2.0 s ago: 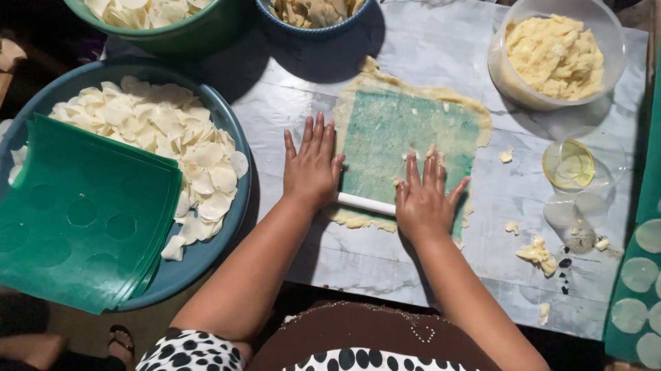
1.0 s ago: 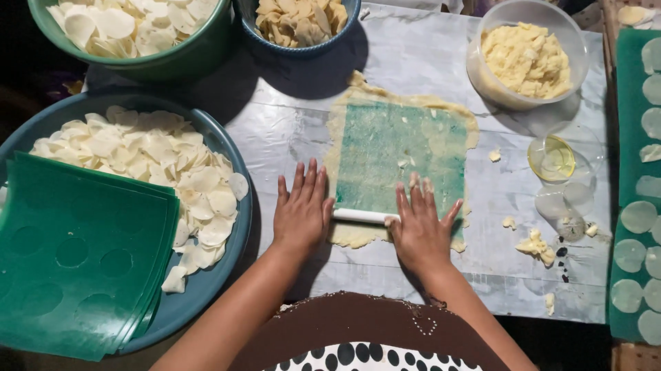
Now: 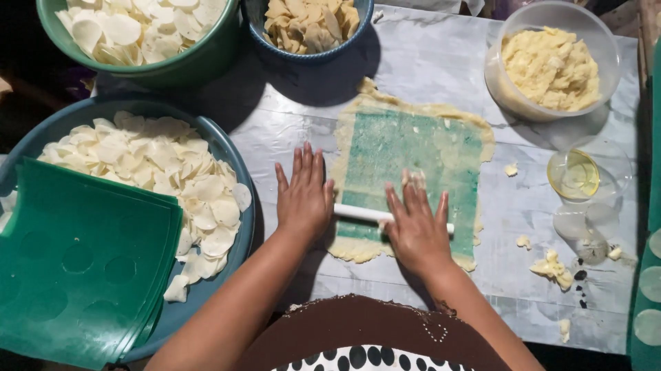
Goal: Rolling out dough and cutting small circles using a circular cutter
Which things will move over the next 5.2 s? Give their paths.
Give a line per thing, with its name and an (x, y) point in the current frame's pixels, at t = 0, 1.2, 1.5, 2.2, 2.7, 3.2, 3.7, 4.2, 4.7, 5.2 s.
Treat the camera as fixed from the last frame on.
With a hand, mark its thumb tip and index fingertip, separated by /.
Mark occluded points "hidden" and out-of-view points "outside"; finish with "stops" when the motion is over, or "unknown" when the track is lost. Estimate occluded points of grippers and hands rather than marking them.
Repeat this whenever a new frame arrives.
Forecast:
white rolling pin: (377, 216) (370, 240) (357, 242) (357, 238) (357, 232) (340, 215) (347, 203) (347, 209) (350, 203) (356, 204)
left hand: (333, 181)/(319, 152) (317, 242)/(323, 230) (303, 248)/(311, 234) (308, 244)/(314, 232) (306, 239)/(314, 225) (302, 216)/(302, 208) (308, 203)/(316, 180) (306, 211)/(315, 192) (308, 195)/(322, 179) (304, 200)/(321, 185)
right hand: (383, 221)/(385, 186) (380, 286)/(384, 280) (370, 212)/(365, 207) (359, 209)/(359, 203) (364, 205)/(355, 188) (366, 198)/(362, 175) (366, 202)/(363, 182) (376, 205)/(369, 178) (371, 214)/(363, 188) (401, 203)/(394, 168)

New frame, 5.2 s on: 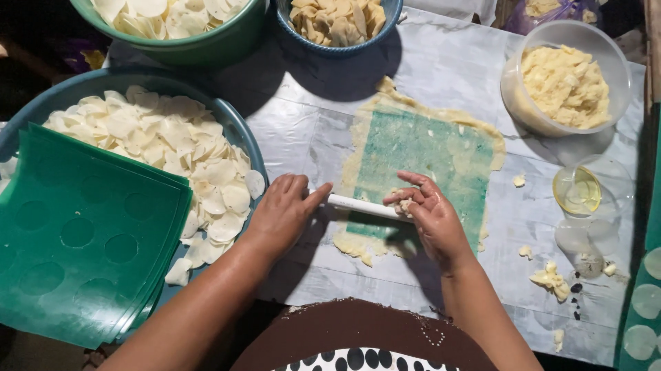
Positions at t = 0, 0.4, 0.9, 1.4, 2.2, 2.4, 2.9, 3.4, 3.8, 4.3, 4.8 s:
white rolling pin: (362, 206) (368, 219) (361, 284) (354, 277) (363, 264) (362, 248) (363, 208) (364, 216) (369, 238) (369, 199) (370, 218)
left hand: (310, 199)/(328, 185) (320, 212)/(337, 203) (308, 278)/(330, 264) (318, 270)/(327, 259) (318, 257)/(326, 247) (316, 243)/(324, 233) (336, 195)/(330, 167) (339, 191)/(330, 164) (296, 249)/(322, 219) (352, 185)/(345, 153) (343, 221)/(339, 186)
right hand: (405, 209)/(401, 174) (414, 242)/(406, 220) (396, 288)/(393, 269) (355, 241)/(356, 237) (366, 203)/(366, 198) (392, 186)/(386, 183) (389, 201)/(395, 173) (385, 217)/(402, 185) (392, 266)/(398, 232) (392, 206)/(401, 172) (384, 238)/(403, 202)

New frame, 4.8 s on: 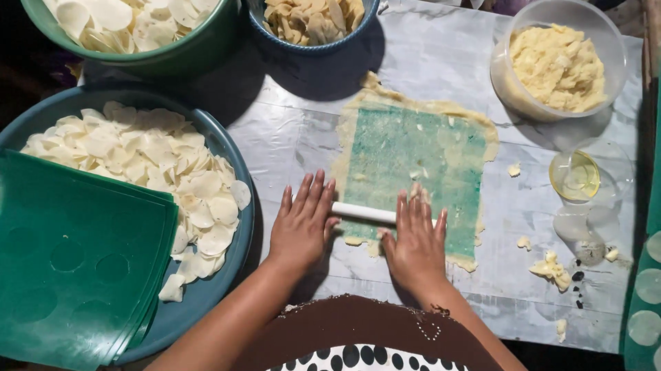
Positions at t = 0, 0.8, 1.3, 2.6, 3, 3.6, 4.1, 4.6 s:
white rolling pin: (367, 213) (352, 247) (365, 162) (380, 124) (376, 123) (377, 126) (435, 167) (437, 157)
left hand: (339, 218)/(333, 182) (299, 249)/(315, 231) (344, 142)/(332, 116) (361, 121)/(342, 99) (350, 134)/(339, 105) (335, 132)/(343, 116) (425, 153)/(415, 127) (437, 146)/(423, 118)
right hand: (383, 233)/(401, 195) (393, 272)/(383, 243) (387, 159)/(399, 127) (373, 115)/(391, 83) (380, 119)/(397, 88) (388, 175)/(394, 144) (452, 171)/(474, 145) (446, 165)/(475, 141)

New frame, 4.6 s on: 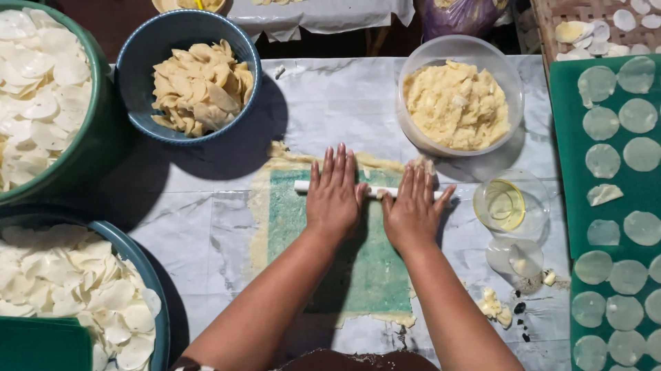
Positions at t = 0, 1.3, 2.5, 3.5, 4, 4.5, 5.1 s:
white rolling pin: (372, 192) (369, 165) (361, 167) (234, 201) (210, 215) (209, 211) (205, 209)
clear plastic cup cutter: (514, 264) (514, 264) (507, 255) (385, 183) (380, 184) (383, 179) (382, 169)
left hand: (367, 183)/(350, 154) (377, 159)/(359, 131) (354, 169)/(356, 160) (229, 207)/(224, 183) (208, 221)/(200, 204) (215, 221)/(205, 203) (210, 218)/(201, 203)
right hand: (385, 197)/(410, 167) (382, 188)/(396, 158) (498, 271)/(502, 262) (395, 200)/(392, 197) (395, 201)/(393, 195) (383, 151)/(383, 148) (373, 148)/(380, 147)

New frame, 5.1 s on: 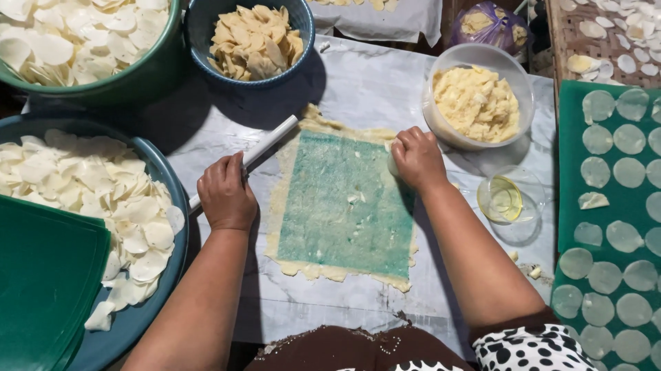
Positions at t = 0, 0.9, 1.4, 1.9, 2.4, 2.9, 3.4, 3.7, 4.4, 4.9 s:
clear plastic cup cutter: (401, 161) (413, 206) (403, 198) (406, 196) (408, 195) (412, 198) (408, 225) (405, 224) (400, 222) (410, 253)
left hand: (243, 173)/(241, 155) (244, 174)/(240, 157) (243, 175)/(239, 159) (244, 176)/(242, 159) (249, 176)/(247, 158) (249, 176)/(247, 158) (246, 173)/(246, 155) (247, 171)/(247, 154) (253, 181)/(260, 160) (257, 194)/(262, 172)
right hand: (395, 143)/(399, 144) (401, 215)/(425, 189) (388, 199)/(407, 176) (388, 198)/(409, 179) (389, 198)/(405, 183) (403, 205)/(421, 184) (395, 236)/(418, 210) (391, 232)/(408, 206) (388, 231)/(401, 204) (396, 268)/(413, 236)

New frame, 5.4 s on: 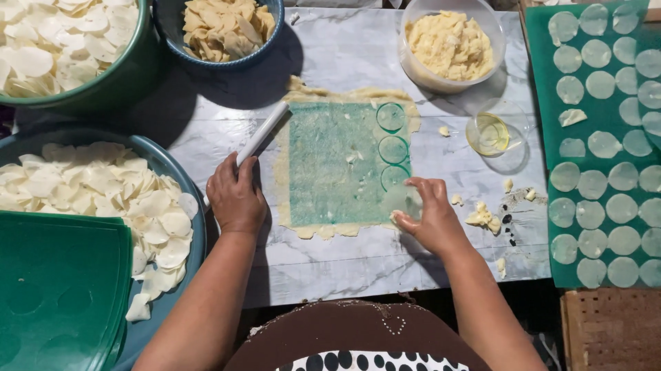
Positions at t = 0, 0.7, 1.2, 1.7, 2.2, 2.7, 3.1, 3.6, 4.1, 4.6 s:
clear plastic cup cutter: (402, 205) (379, 202) stops
right hand: (398, 217)/(407, 185) (370, 220)/(373, 187) (373, 226)/(380, 189) (368, 222)/(373, 183) (414, 184)/(410, 169) (385, 194)/(379, 184) (393, 196)/(386, 187) (388, 198)/(387, 186) (370, 187)/(375, 190) (368, 188)/(375, 191)

